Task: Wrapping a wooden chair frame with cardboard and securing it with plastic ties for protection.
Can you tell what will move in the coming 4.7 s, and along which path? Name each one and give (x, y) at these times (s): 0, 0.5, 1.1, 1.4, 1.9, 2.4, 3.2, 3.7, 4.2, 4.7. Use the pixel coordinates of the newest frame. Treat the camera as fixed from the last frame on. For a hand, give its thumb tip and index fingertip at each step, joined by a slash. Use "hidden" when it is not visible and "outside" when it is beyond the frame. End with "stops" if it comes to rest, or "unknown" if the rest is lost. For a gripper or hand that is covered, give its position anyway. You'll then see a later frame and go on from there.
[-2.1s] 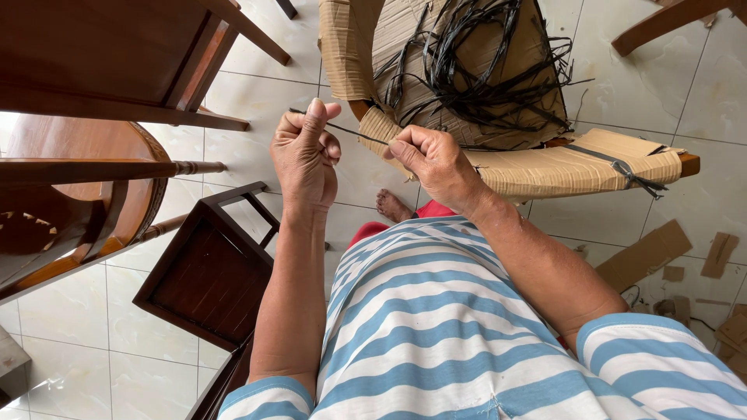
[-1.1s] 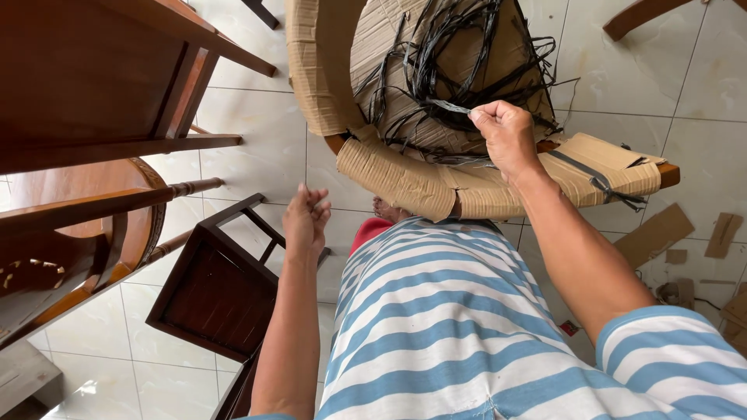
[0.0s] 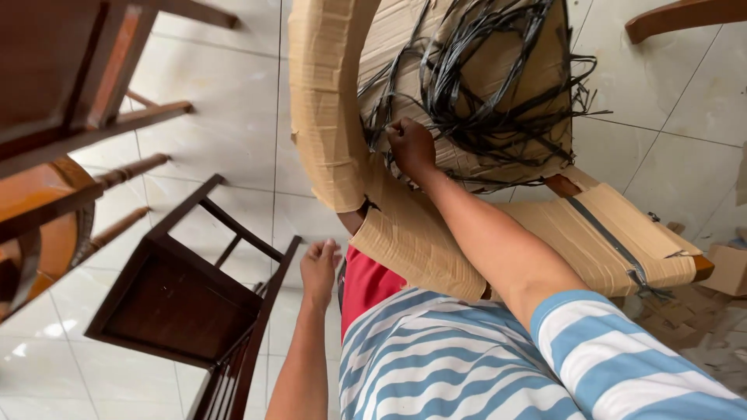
black plastic tie strand: (389, 131) (390, 163) (351, 184) (340, 169) (327, 194) (309, 223) (365, 242) (332, 273) (336, 269) (348, 261)
left hand: (330, 241)/(335, 244) (365, 213)/(370, 210) (355, 182)/(366, 179) (313, 182)/(320, 174) (295, 206)/(312, 202) (238, 254)/(260, 247) (337, 233)/(352, 227) (345, 261)/(366, 235) (331, 236)/(363, 230) (339, 243)/(365, 261)
right hand: (391, 128)/(388, 131) (379, 174)/(379, 179) (379, 165)/(380, 172) (381, 156)/(384, 165) (392, 144)/(393, 157) (410, 179)/(411, 198) (410, 249)/(412, 258) (335, 295)/(350, 301) (394, 222)/(375, 213) (349, 255)/(346, 257)

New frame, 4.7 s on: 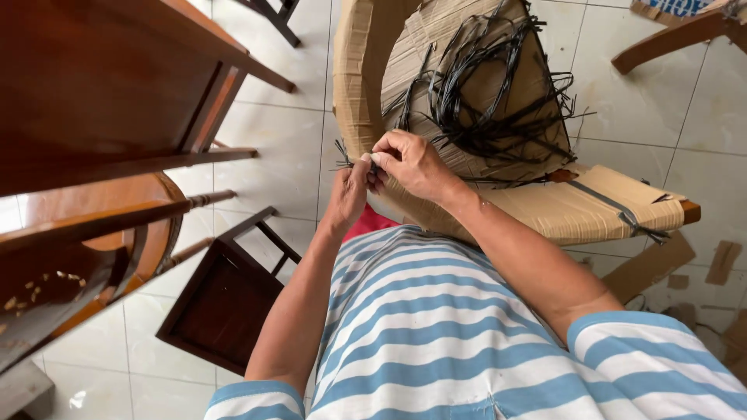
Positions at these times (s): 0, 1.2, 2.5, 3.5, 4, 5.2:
black plastic tie strand: (373, 168) (356, 161) (372, 171) (353, 174) (358, 178) (367, 171)
left hand: (367, 155)/(386, 175) (351, 140)/(367, 159) (356, 148)/(365, 173) (346, 147)/(358, 172) (354, 149)/(362, 178) (351, 174)/(360, 192)
right hand: (373, 158)/(371, 160) (358, 161)/(360, 155) (393, 166)/(387, 165) (353, 178)/(355, 170) (362, 186)/(362, 186) (383, 166)/(385, 162)

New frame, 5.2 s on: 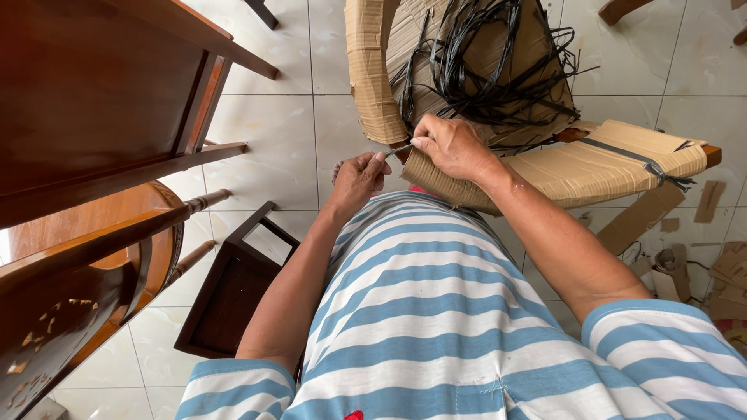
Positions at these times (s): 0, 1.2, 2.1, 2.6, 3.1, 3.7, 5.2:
black plastic tie strand: (398, 149) (405, 142) (413, 136) (399, 141) (397, 132) (401, 132) (396, 137)
left hand: (382, 154)/(391, 172) (371, 155)/(380, 172) (415, 144)/(411, 132) (411, 143)/(413, 136) (401, 130)/(404, 133) (398, 127)/(401, 136) (397, 150)/(389, 117)
right hand: (416, 142)/(416, 137) (442, 117)/(441, 123) (423, 130)/(431, 140) (403, 126)/(392, 122) (409, 127)/(405, 132) (418, 118)/(412, 106) (400, 138)/(398, 136)

